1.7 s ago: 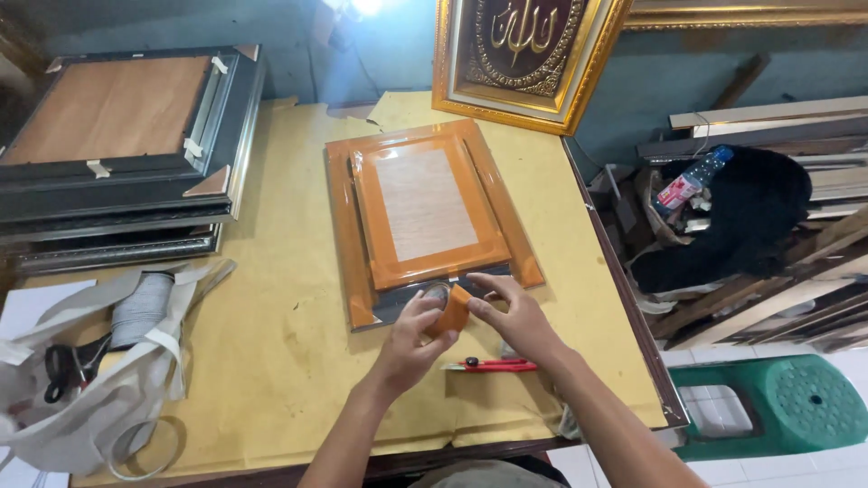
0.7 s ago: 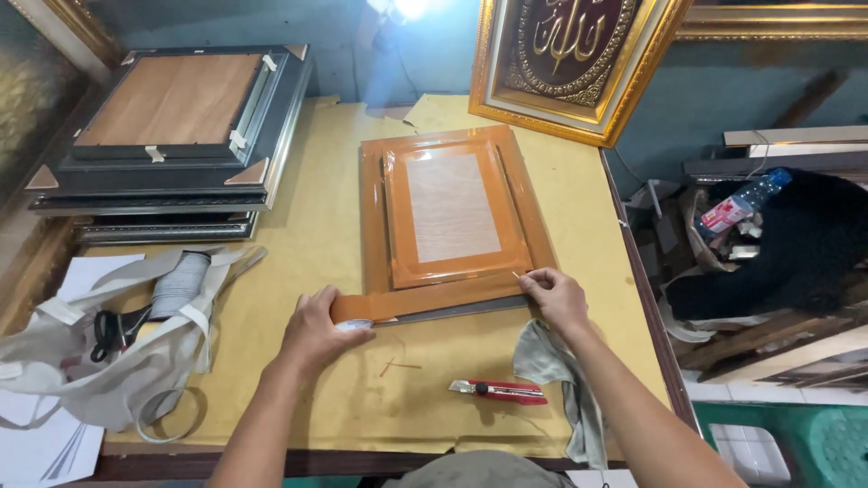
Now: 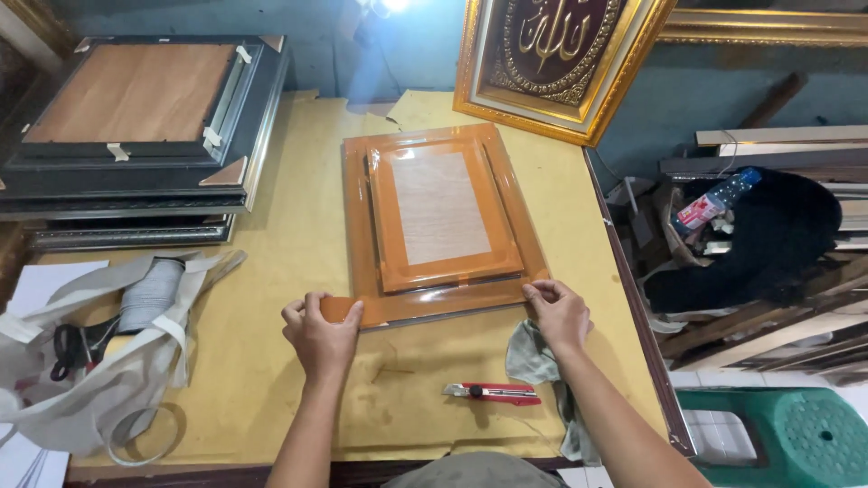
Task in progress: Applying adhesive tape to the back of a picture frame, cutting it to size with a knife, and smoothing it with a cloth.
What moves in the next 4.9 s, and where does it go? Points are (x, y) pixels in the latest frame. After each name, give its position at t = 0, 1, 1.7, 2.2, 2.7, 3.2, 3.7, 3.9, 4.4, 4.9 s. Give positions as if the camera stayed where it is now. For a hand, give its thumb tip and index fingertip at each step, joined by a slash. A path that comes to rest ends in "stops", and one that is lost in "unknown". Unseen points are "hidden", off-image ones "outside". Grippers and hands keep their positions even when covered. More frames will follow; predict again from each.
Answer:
roll of brown adhesive tape: (336, 312) (348, 301) (349, 301) (345, 301) (360, 295) stops
grey cloth: (547, 374) (547, 374) (547, 374) (547, 374) (547, 374) (550, 372) (532, 334) (486, 321) (541, 329) (548, 329)
left hand: (361, 308)/(327, 299) (367, 302)/(341, 289) (365, 301)/(341, 288) (358, 302)/(341, 289) (375, 302)/(358, 285) (382, 306)/(356, 283) stops
right hand: (523, 288)/(532, 286) (530, 280)/(535, 284) (527, 278)/(549, 266) (530, 273)/(551, 272) (530, 274)/(551, 272) (512, 343)/(519, 330) (518, 301)/(510, 289) (452, 311)/(446, 297) (526, 300)/(521, 282) (532, 299)/(528, 278)

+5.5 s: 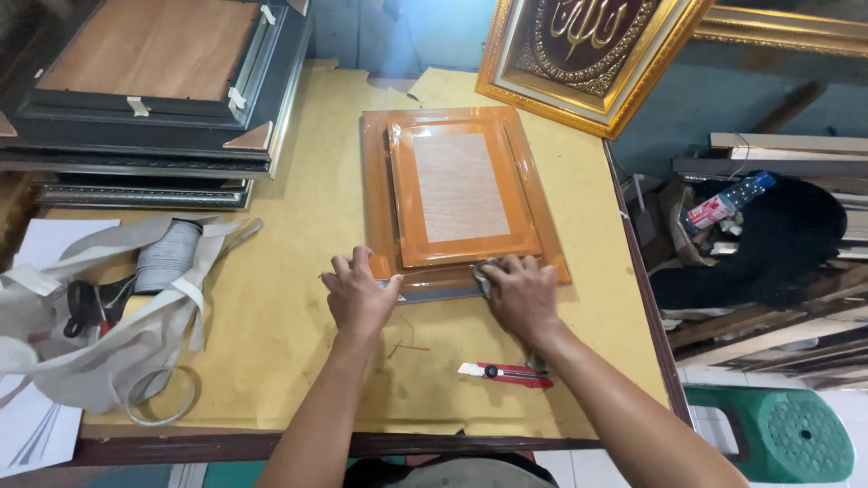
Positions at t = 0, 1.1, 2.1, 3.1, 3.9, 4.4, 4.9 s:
roll of brown adhesive tape: (378, 271) (372, 273) (366, 271) (370, 273) (365, 273) (352, 278) (352, 278)
grey cloth: (507, 305) (456, 298) (547, 311) (553, 308) (470, 300) (443, 302) (426, 296)
left hand: (398, 282)/(370, 260) (391, 279)/(364, 264) (387, 279)/(360, 266) (395, 279)/(364, 268) (383, 274)/(360, 268) (366, 282)/(346, 271) (367, 278)/(347, 271)
right hand: (491, 285)/(483, 272) (410, 303)/(405, 281) (516, 286)/(510, 270) (489, 302)/(503, 272) (409, 313)/(405, 286) (387, 301)/(388, 275) (375, 305)/(374, 285)

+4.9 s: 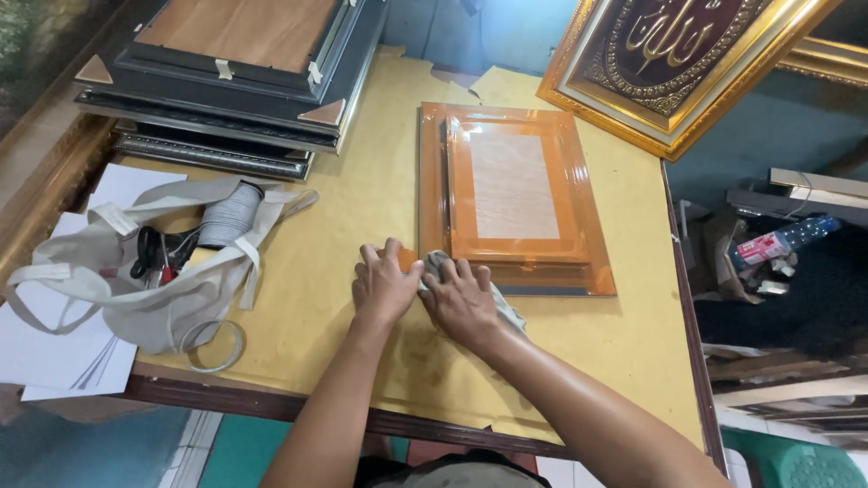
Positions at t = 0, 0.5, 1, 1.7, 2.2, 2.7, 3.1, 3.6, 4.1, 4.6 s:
roll of brown adhesive tape: (404, 262) (406, 261) (405, 262) (405, 262) (402, 260) (401, 261) (394, 287) (492, 284) (500, 292) (399, 274)
red utility knife: (552, 373) (552, 373) (552, 373) (470, 308) (430, 301) (446, 334) (554, 309) (490, 367) stops
grey cloth: (472, 290) (465, 284) (576, 270) (580, 296) (580, 296) (580, 296) (543, 310) (535, 369) stops
left hand: (419, 264)/(399, 255) (419, 263)/(401, 254) (421, 265)/(398, 254) (412, 258)/(399, 255) (406, 258)/(396, 255) (406, 258)/(394, 255) (402, 288)/(390, 282) (496, 298)/(480, 290) (522, 301)/(505, 284) (396, 293)/(402, 260)
right hand: (423, 291)/(423, 271) (440, 301)/(432, 283) (552, 321)/(556, 287) (446, 294)/(453, 303) (413, 294)/(432, 301) (433, 328)/(442, 348) (537, 313)/(547, 327) (520, 302)/(517, 314) (535, 275)/(531, 279) (592, 253)/(588, 257)

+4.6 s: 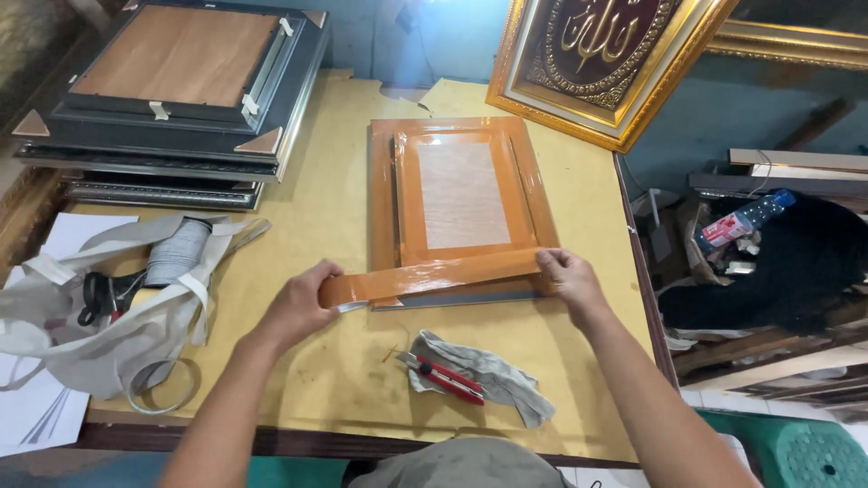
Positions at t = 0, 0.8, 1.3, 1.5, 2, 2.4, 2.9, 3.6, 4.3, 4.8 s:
roll of brown adhesive tape: (339, 293) (354, 288) (360, 294) (360, 294) (358, 295) (353, 294) (356, 292) stops
grey cloth: (484, 374) (484, 374) (484, 374) (484, 374) (484, 374) (484, 374) (484, 374) (464, 373) (523, 304) (484, 313)
left hand: (337, 313)/(342, 278) (362, 306)/(357, 275) (366, 311)/(360, 280) (367, 310)/(360, 281) (364, 310)/(358, 281) (365, 309)/(358, 283) (369, 307)/(361, 284) (375, 301)/(365, 278) stops
right hand: (537, 252)/(536, 256) (566, 282)/(580, 261) (568, 286)/(587, 267) (566, 286)/(586, 268) (563, 278)/(580, 271) (567, 274)/(566, 274) (567, 272)/(565, 274) (430, 333)/(434, 316) (538, 276)/(548, 268) (421, 289)/(420, 283)

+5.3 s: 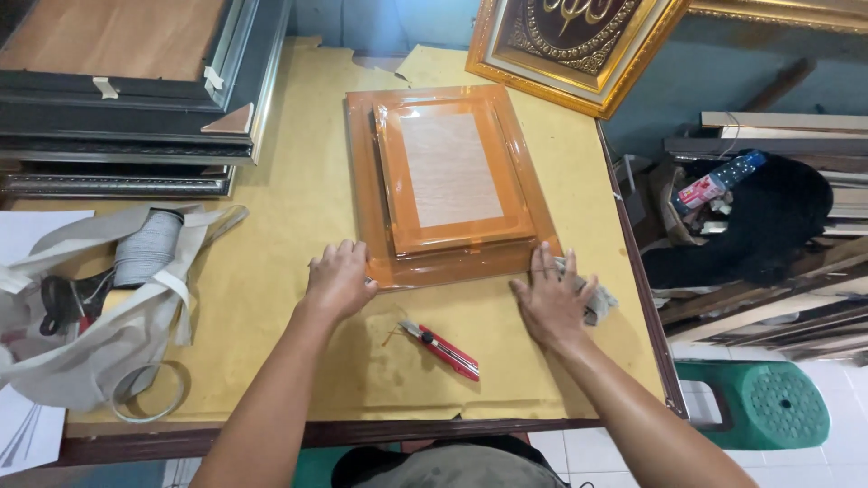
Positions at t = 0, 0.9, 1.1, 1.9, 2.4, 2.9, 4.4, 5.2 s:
roll of brown adhesive tape: (361, 272) (356, 281) (356, 281) (356, 281) (356, 281) (356, 281) (356, 281) (336, 282)
grey cloth: (580, 291) (568, 293) (590, 292) (604, 290) (532, 282) (567, 288) (573, 300) (528, 315)
left hand: (373, 283)/(362, 264) (395, 287)/(393, 239) (491, 298)/(491, 260) (449, 324)/(440, 285) (451, 328)/(440, 286) (506, 311)/(498, 271) (487, 326)/(492, 278) (367, 281)/(335, 265)
right hand: (516, 278)/(533, 252) (484, 284)/(503, 259) (521, 280)/(522, 254) (552, 282)/(539, 258) (482, 298)/(461, 268) (514, 301)/(507, 259) (533, 295)/(519, 255) (491, 300)/(487, 256)

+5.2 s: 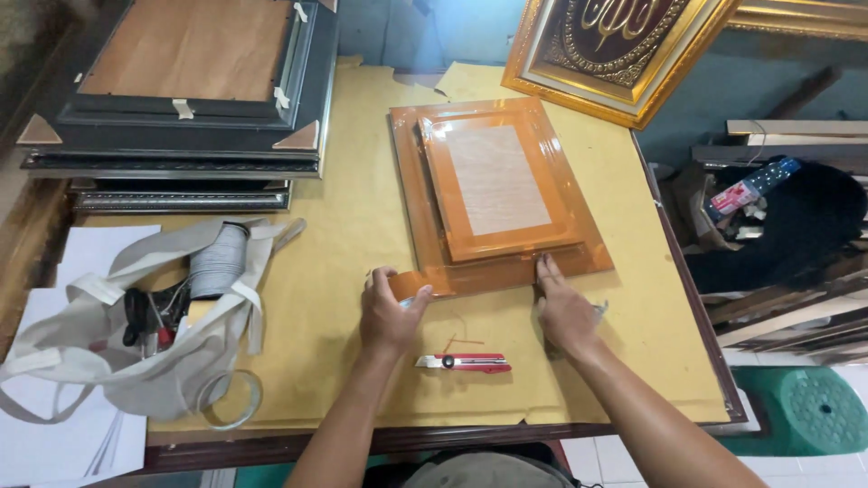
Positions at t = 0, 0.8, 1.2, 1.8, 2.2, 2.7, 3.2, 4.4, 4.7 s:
roll of brown adhesive tape: (406, 289) (402, 288) (401, 283) (400, 283) (398, 283) (400, 283) (398, 283) (391, 286) (365, 309)
red utility knife: (464, 362) (464, 362) (464, 362) (464, 362) (464, 362) (464, 362) (458, 347) (443, 355) (451, 353)
grey cloth: (583, 319) (485, 308) (485, 291) (485, 290) (485, 291) (525, 292) (537, 329) stops
left hand: (428, 287)/(394, 273) (423, 289)/(392, 277) (417, 289)/(395, 272) (419, 291)/(400, 275) (420, 290)/(400, 276) (419, 291)/(400, 277) (419, 289)/(397, 276) (411, 292)/(387, 279) (383, 334)/(376, 323)
right hand: (546, 305)/(539, 262) (439, 311)/(422, 290) (440, 297)/(419, 274) (434, 295)/(418, 280) (435, 298)/(418, 281) (500, 307)/(483, 292) (454, 362)/(460, 352) (431, 364)/(446, 383) (452, 325)/(452, 309)

